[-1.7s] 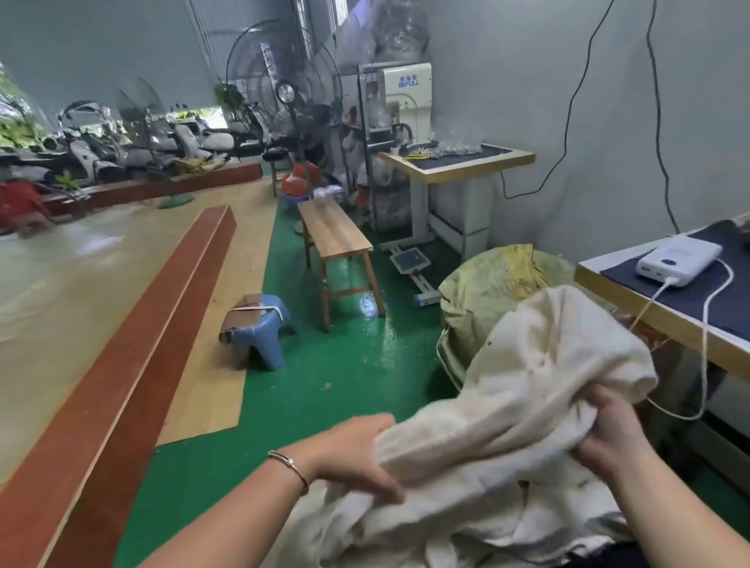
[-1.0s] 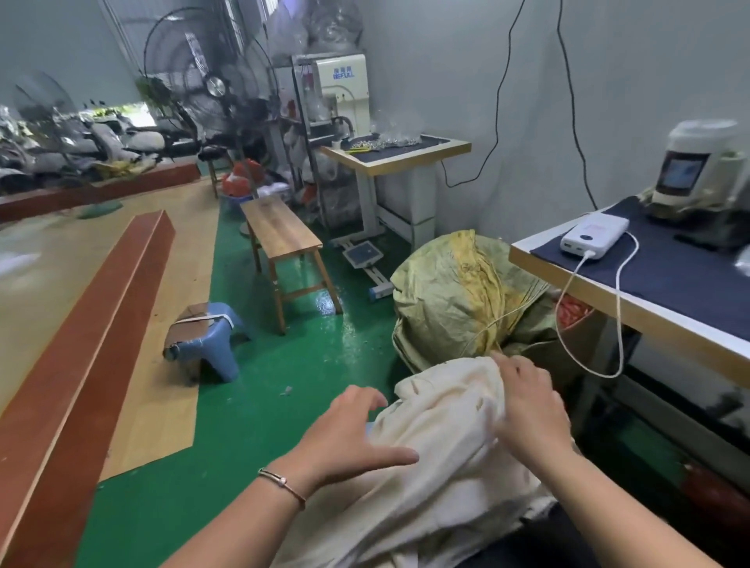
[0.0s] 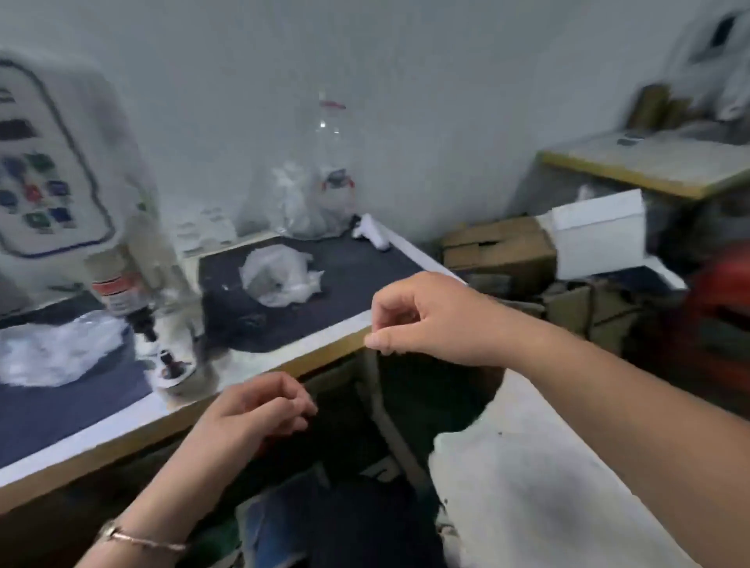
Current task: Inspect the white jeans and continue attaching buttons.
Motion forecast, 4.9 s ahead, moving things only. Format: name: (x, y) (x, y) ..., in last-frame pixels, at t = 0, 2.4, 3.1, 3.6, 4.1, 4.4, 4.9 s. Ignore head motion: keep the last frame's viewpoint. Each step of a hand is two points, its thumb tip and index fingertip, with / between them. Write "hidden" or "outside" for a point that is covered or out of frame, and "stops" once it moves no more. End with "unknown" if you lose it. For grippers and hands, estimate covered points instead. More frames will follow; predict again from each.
white jeans: (539, 492) outside outside outside outside outside (24, 498)
left hand: (312, 406)/(311, 417) outside unknown
right hand: (360, 338)/(378, 346) outside outside outside outside/(53, 517) (134, 460)/(154, 444) (292, 281)/(289, 285)

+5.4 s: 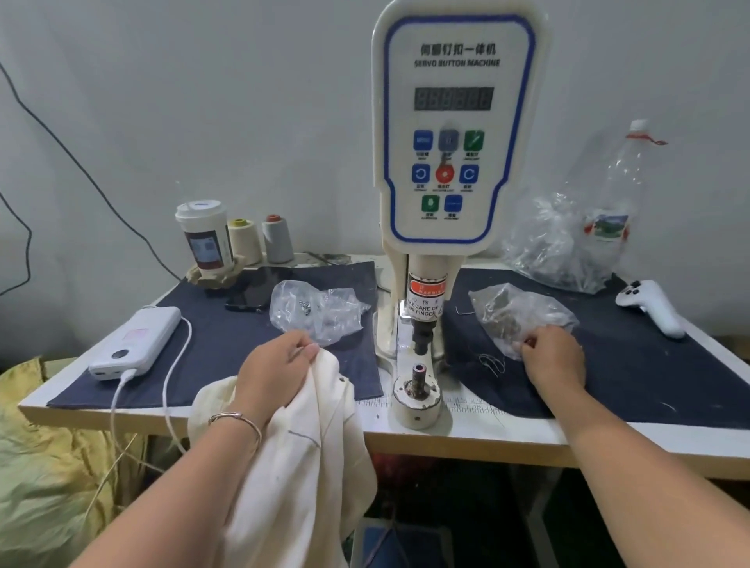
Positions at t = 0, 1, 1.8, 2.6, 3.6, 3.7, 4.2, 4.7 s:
small metal rivet cap: hidden hidden (492, 345) (422, 354) (419, 353) hidden hidden hidden
right hand: (521, 342)/(521, 349) (539, 341)/(531, 347) (494, 343)/(498, 342) (425, 354)/(426, 342) (448, 360)/(437, 345) (450, 366)/(439, 350) (315, 303)/(299, 300) (314, 300)/(316, 294)

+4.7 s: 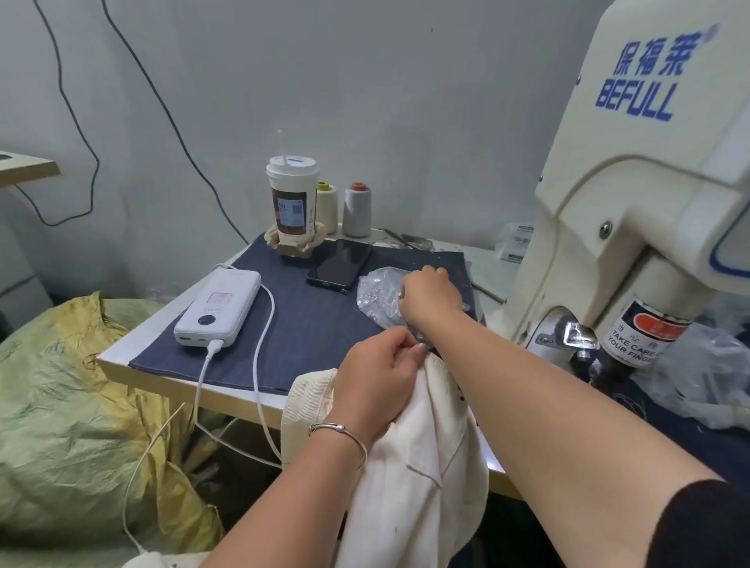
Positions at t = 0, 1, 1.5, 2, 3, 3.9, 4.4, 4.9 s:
white jeans: (410, 474) (411, 472) (414, 470) (413, 468) (397, 486) (402, 465) (407, 460) (402, 457)
left hand: (418, 341)/(415, 354) (417, 344)/(414, 354) (418, 344)/(416, 353) (417, 347)/(415, 358) (406, 355)/(413, 370) (413, 344)/(418, 364) stops
right hand: (411, 290)/(409, 283) (400, 289)/(389, 289) (401, 289)/(396, 289) (410, 291)/(406, 284) (444, 371)/(446, 362) (693, 453)/(707, 461) (666, 435)/(676, 428) (673, 420)/(677, 426)

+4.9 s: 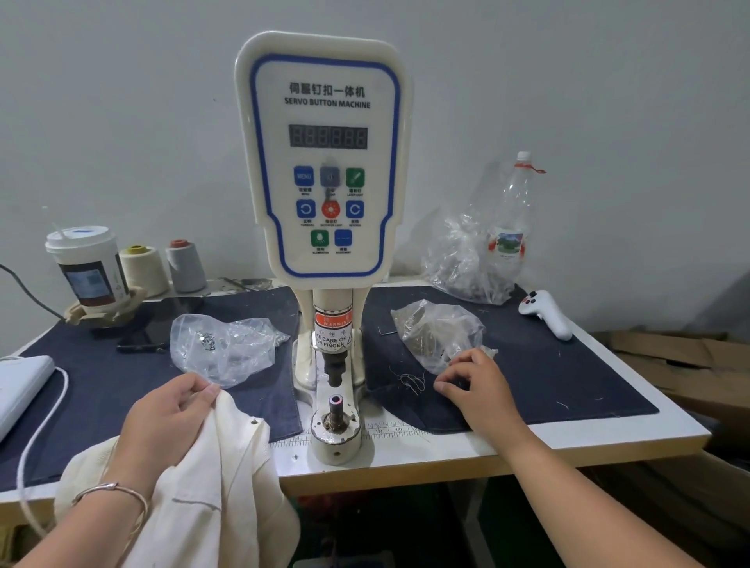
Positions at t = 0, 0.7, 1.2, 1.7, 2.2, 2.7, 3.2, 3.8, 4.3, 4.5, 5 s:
white jeans: (205, 498) (206, 516) (209, 515) (205, 522) outside (319, 539) (322, 504) stops
small metal rivet tack: (437, 382) (334, 392) (332, 393) (328, 406) (328, 406) hidden hidden hidden hidden hidden hidden
left hand: (213, 385)/(215, 399) (212, 385)/(211, 402) (211, 384)/(210, 402) (225, 387)/(207, 413) (250, 475)/(277, 499) (292, 423)/(273, 449) (304, 401)/(294, 419) (295, 411)/(292, 428) stops
right hand: (433, 382)/(435, 387) (338, 393)/(338, 394) (336, 395)/(337, 399) (368, 407)/(364, 413) (277, 558)/(303, 554) (363, 393)/(370, 417) (365, 398)/(374, 416) (362, 397)/(374, 415) (370, 400)/(375, 416) stops

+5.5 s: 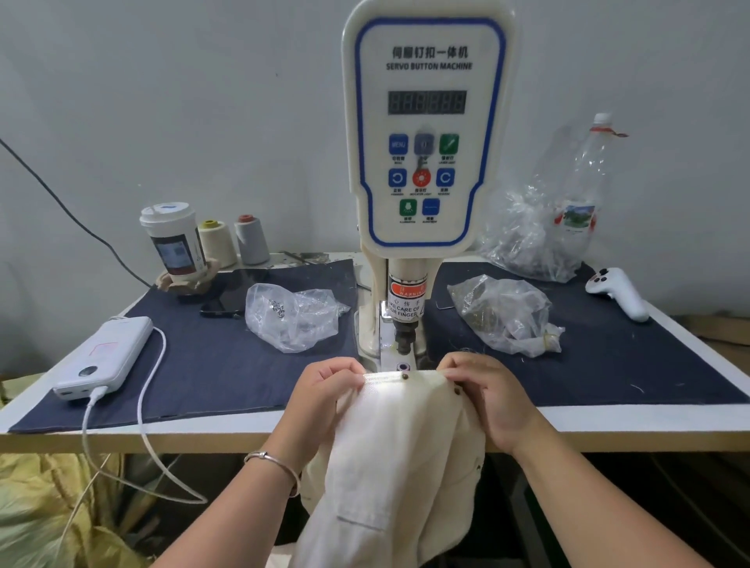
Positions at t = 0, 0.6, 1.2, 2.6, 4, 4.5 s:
white jeans: (396, 471) outside outside (283, 482) (306, 441) (308, 439)
left hand: (364, 382)/(362, 395) (393, 488)/(348, 466) (165, 515)/(179, 484) (276, 373)/(264, 378) (307, 355)/(303, 373) (308, 355)/(302, 374)
right hand: (439, 377)/(450, 387) (353, 403)/(361, 419) outside (530, 334)/(511, 332) (503, 329)/(497, 335) (500, 323)/(498, 328)

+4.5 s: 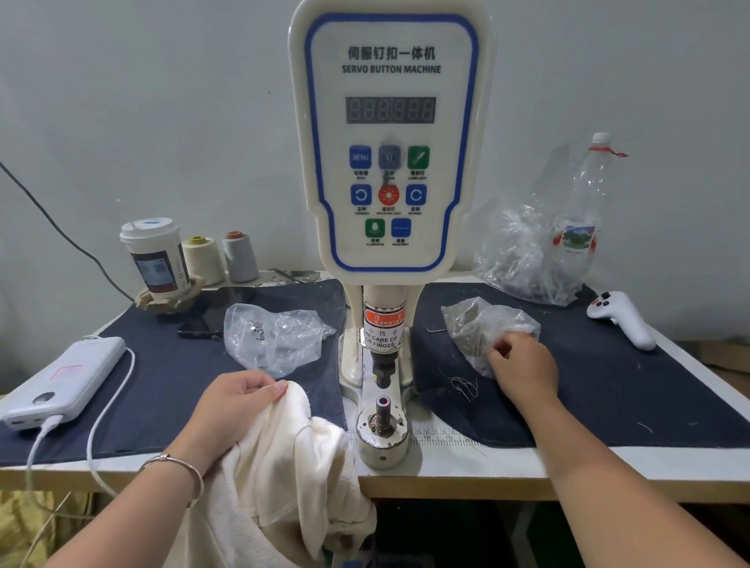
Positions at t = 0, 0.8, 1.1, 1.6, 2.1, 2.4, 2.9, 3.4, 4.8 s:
white jeans: (279, 480) (276, 484) (274, 492) (277, 503) (280, 502) (279, 509) (275, 508) (277, 510) (257, 495)
small metal rivet cap: hidden hidden (499, 357) (481, 389) (484, 384) (464, 383) (386, 387) (383, 388) hidden
left hand: (284, 383)/(276, 404) (284, 383)/(277, 405) (285, 382)/(277, 404) (285, 382)/(278, 405) (285, 381)/(279, 405) (285, 381)/(278, 406) (284, 381)/(276, 407) (286, 382)/(275, 404) (267, 379)/(273, 399)
right hand: (495, 350)/(492, 356) (493, 350)/(492, 350) (501, 362)/(499, 361) (489, 395)/(480, 389) (489, 390)/(484, 386) (468, 387)/(465, 382) (388, 393)/(386, 383) (394, 392)/(392, 383) (274, 336)/(273, 325)

